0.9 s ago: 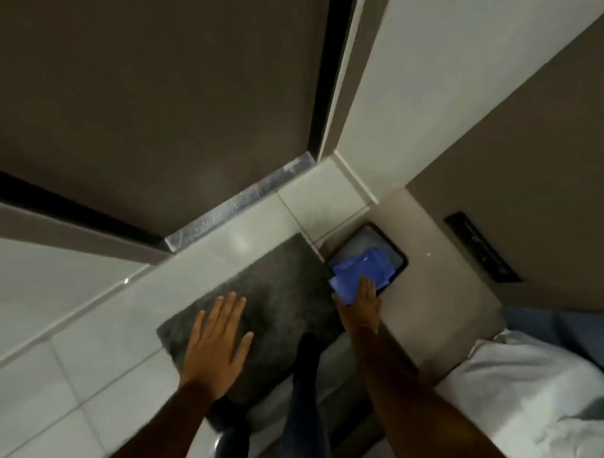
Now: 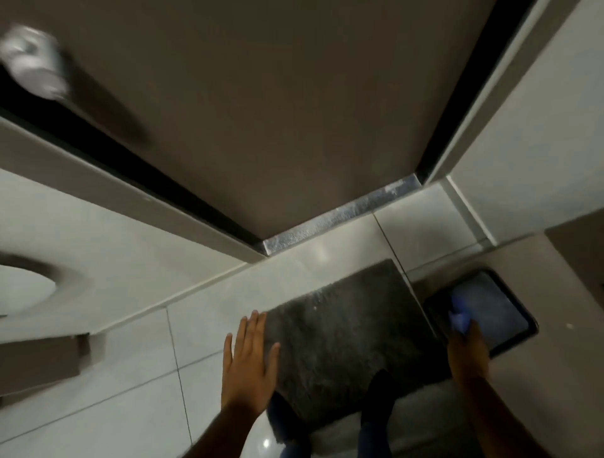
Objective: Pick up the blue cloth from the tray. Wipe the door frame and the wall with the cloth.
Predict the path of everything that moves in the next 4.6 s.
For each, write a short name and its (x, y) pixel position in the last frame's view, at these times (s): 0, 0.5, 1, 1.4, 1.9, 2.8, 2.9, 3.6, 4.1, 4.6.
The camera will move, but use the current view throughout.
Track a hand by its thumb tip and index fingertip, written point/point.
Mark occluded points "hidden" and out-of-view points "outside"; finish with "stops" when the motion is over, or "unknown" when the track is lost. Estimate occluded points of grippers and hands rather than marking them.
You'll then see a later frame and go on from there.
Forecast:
blue cloth: (460, 315) (116, 112) hidden hidden hidden outside outside outside hidden hidden
left hand: (271, 339)/(255, 311) outside unknown
right hand: (458, 327)/(459, 326) (124, 169)/(156, 117) unknown

